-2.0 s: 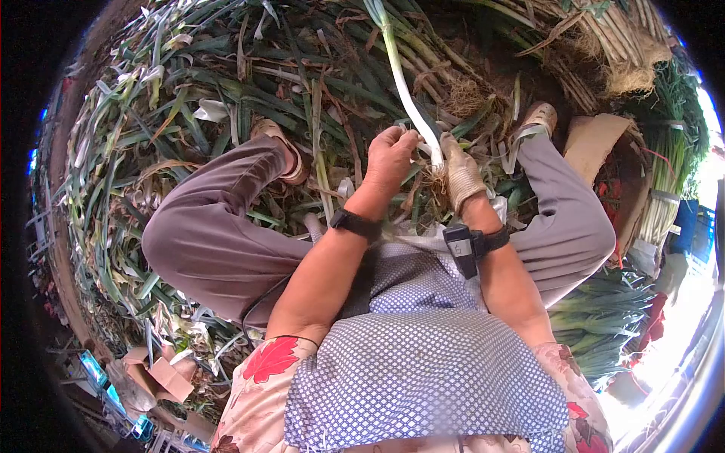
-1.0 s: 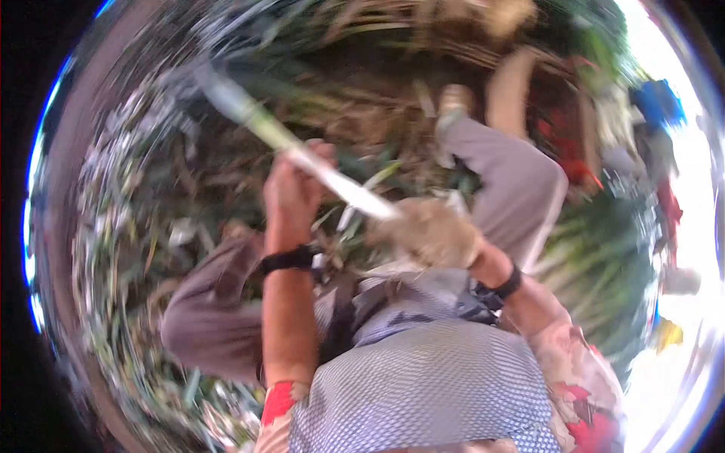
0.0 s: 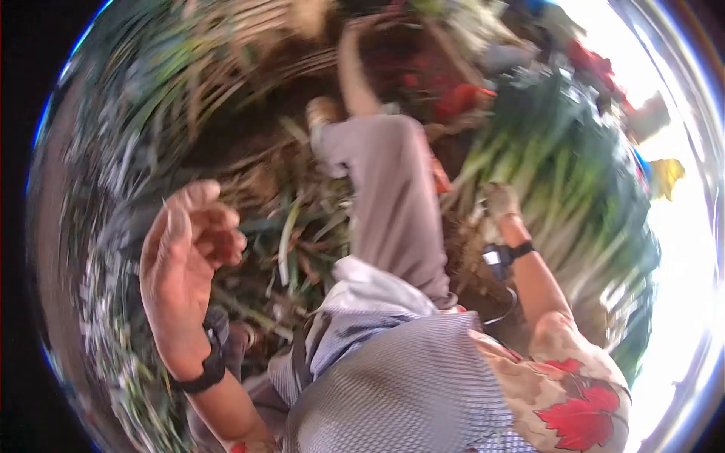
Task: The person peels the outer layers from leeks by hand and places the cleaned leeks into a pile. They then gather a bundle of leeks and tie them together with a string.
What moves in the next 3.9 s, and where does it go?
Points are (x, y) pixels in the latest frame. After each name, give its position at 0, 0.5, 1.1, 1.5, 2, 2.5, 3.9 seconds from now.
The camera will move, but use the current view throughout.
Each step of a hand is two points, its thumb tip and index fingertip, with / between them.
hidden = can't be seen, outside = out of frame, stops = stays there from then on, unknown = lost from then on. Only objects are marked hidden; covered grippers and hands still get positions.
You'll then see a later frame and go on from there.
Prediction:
thick leek with fanned leaves: hidden hidden (207, 202) (183, 219) (181, 250) (172, 269) (140, 276)
thin unpeeled leeks: hidden hidden hidden (177, 211) (179, 236) (193, 248) (222, 177)
left hand: (171, 211)/(211, 188) (68, 354)/(61, 325) (152, 291)/(155, 281) (189, 254)/(198, 248) (192, 239)/(200, 239) (176, 257)/(185, 262) (158, 273)/(162, 273)
right hand: (484, 191)/(484, 185) (220, 157)/(229, 154) (250, 188)/(248, 180) (226, 224)/(230, 212) (234, 265)/(241, 242) (299, 232)/(290, 222) (278, 163)/(281, 146)

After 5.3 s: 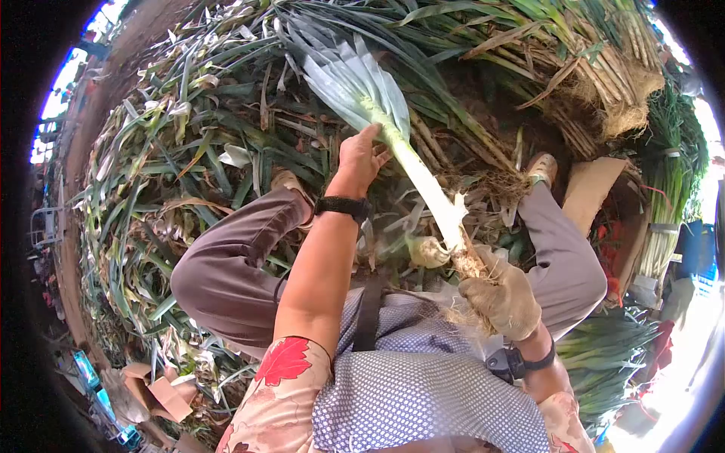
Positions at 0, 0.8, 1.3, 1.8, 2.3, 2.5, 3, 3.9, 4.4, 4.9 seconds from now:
thick leek with fanned leaves: (402, 153) (389, 150) (381, 156) (383, 145) (383, 160) (378, 141) (366, 166) (341, 135) (371, 154) (369, 145)
left hand: (372, 119)/(382, 125) (433, 232)/(437, 221) (368, 145)/(384, 148) (443, 228)/(451, 220) (454, 291)/(465, 285) (440, 272)/(446, 256) (372, 167)/(386, 177) (347, 130)/(353, 140) (391, 169)/(406, 178) (380, 157)/(392, 160)
right hand: (463, 283)/(465, 249) (476, 247)/(462, 245) (475, 254)/(462, 261) (480, 234)/(463, 240) (457, 236)/(434, 232) (453, 226)/(432, 226) (428, 243)/(414, 237) (492, 291)/(493, 287) (413, 213)/(423, 185) (459, 284)/(475, 262)

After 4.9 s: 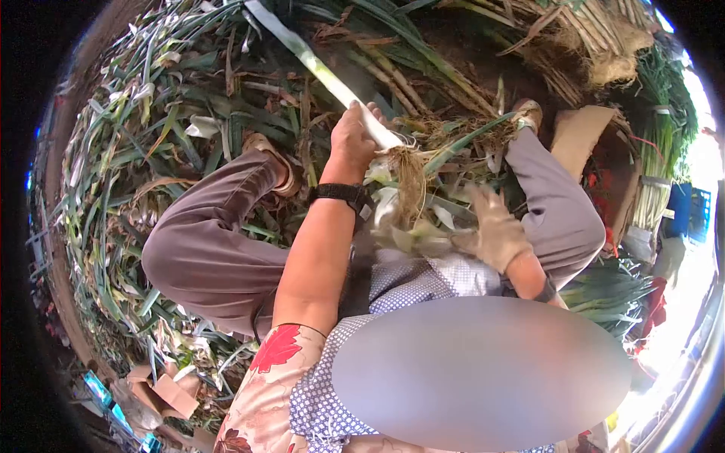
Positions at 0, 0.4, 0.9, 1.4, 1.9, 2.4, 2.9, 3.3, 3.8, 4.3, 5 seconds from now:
thick leek with fanned leaves: (340, 91) (334, 89) (328, 93) (333, 102) (335, 109) (342, 112) (345, 112) (340, 105) (338, 103) (347, 87) (340, 112)
left hand: (352, 102)/(365, 104) (369, 101)/(375, 109) (361, 114)/(366, 126) (346, 101)/(359, 116) (320, 101)/(338, 102) (329, 103)/(344, 113) (334, 110)/(342, 113) (374, 137)/(383, 143) (327, 94)/(342, 95) (440, 194)/(438, 199) (350, 125)/(357, 127)
right hand: (450, 229)/(465, 205) (407, 213)/(405, 195) (497, 159)/(511, 143) (404, 186)/(392, 185) (417, 200)/(393, 209) (421, 196)/(394, 205) (415, 202)/(394, 204) (431, 174)/(402, 188) (430, 180)/(397, 190) (444, 168)/(416, 179) (401, 200)/(393, 202)

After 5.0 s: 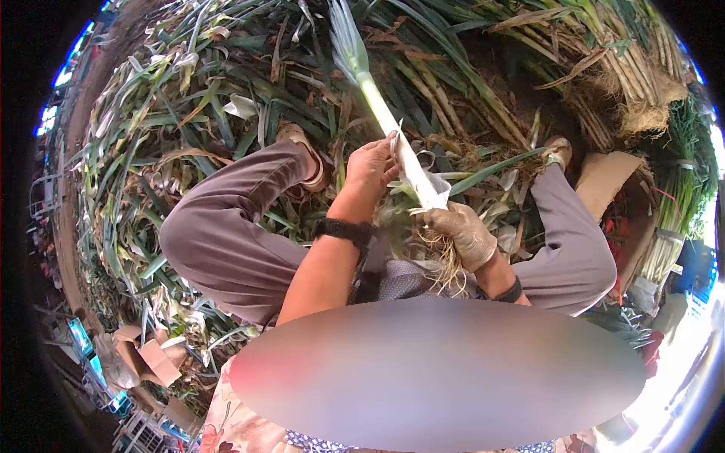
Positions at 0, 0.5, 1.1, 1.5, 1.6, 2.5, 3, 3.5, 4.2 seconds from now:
thick leek with fanned leaves: (385, 120) (385, 121) (398, 119) (390, 125) (389, 121) (370, 108) (361, 109) (339, 59) (169, 156)
left hand: (392, 135)/(397, 138) (398, 135)/(397, 144) (405, 166)/(406, 179) (423, 160)/(422, 168) (414, 151)/(417, 160) (391, 134)/(399, 142) (398, 140)/(401, 147) (390, 97)/(381, 94) (208, 172)/(211, 166)
right hand: (431, 217)/(422, 217) (429, 219)/(429, 223) (449, 204)/(441, 203) (445, 185)/(439, 193) (478, 183)/(474, 187) (516, 232)/(518, 226) (401, 211)/(408, 200) (430, 304)/(436, 275) (434, 308)/(425, 281)

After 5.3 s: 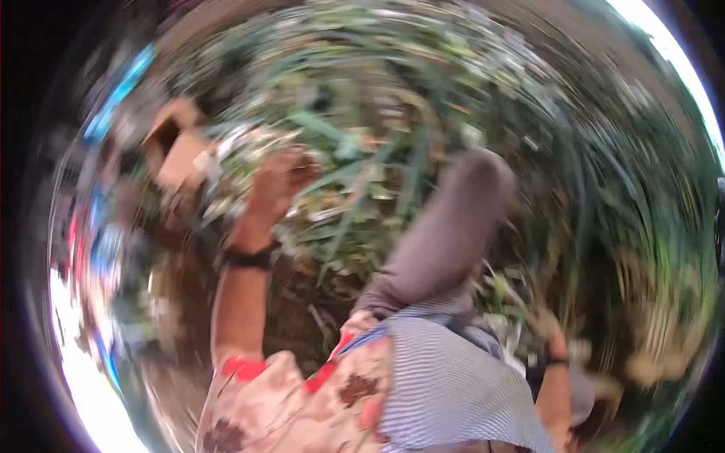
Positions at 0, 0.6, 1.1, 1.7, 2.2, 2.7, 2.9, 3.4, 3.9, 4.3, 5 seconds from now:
leek with blotchy outer skin: hidden (608, 236) (601, 218) (621, 212) (633, 213) (615, 206) (623, 201) (615, 202) (616, 207) (641, 212) (619, 231)
short brown-skinned leek: hidden (605, 230) (583, 224) (629, 203) (593, 220) (568, 231) stops
left hand: (293, 154)/(301, 152) (582, 202)/(582, 205) (554, 216)/(553, 219) (580, 198)/(578, 210) (608, 183)/(603, 188) (548, 244)/(547, 252) (524, 284)/(520, 283) (540, 212)/(543, 226) (538, 210)/(524, 214) (560, 269)/(555, 271) (567, 236)/(562, 244)
right hand: (525, 315)/(529, 312) (548, 291)/(552, 294) (542, 270)/(548, 277) (578, 297)/(572, 288) (563, 315)/(584, 304) (543, 300)/(538, 294) (556, 295)/(547, 290) (545, 291)/(537, 289) (544, 292)/(542, 283) (544, 298)/(554, 287) (541, 295)/(550, 285)

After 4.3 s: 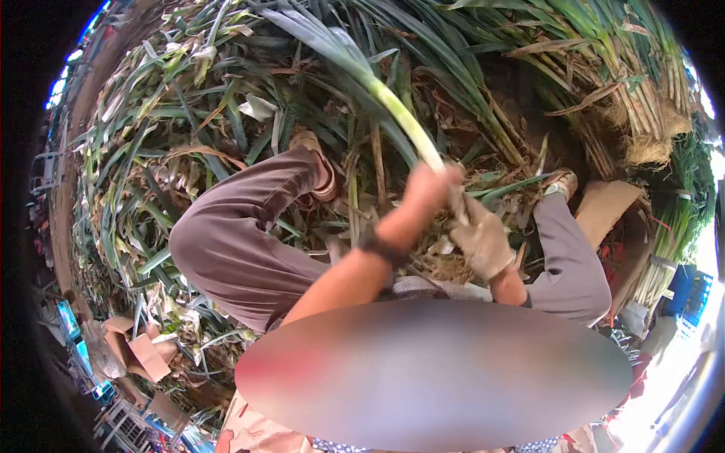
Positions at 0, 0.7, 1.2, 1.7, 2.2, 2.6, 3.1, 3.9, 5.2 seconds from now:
leek with blotchy outer skin: (410, 125) (448, 146) (452, 163) (403, 139) (357, 123) (416, 140) (418, 146) (206, 73) hidden
left hand: (449, 168)/(447, 170) (421, 121)/(425, 135) (369, 125)/(390, 131) (366, 109)/(387, 115) (324, 93)/(340, 97) (379, 115)/(404, 126) (361, 74)/(362, 84) (133, 57)/(138, 64) (609, 262)/(592, 212)
right hand: (452, 231)/(459, 196) (441, 241)/(447, 210) (442, 233)/(446, 200) (423, 170)/(417, 134) (490, 279)/(479, 272) (451, 167)/(469, 154) (438, 245)/(439, 232) (531, 307)/(530, 289) (577, 388)/(573, 388)

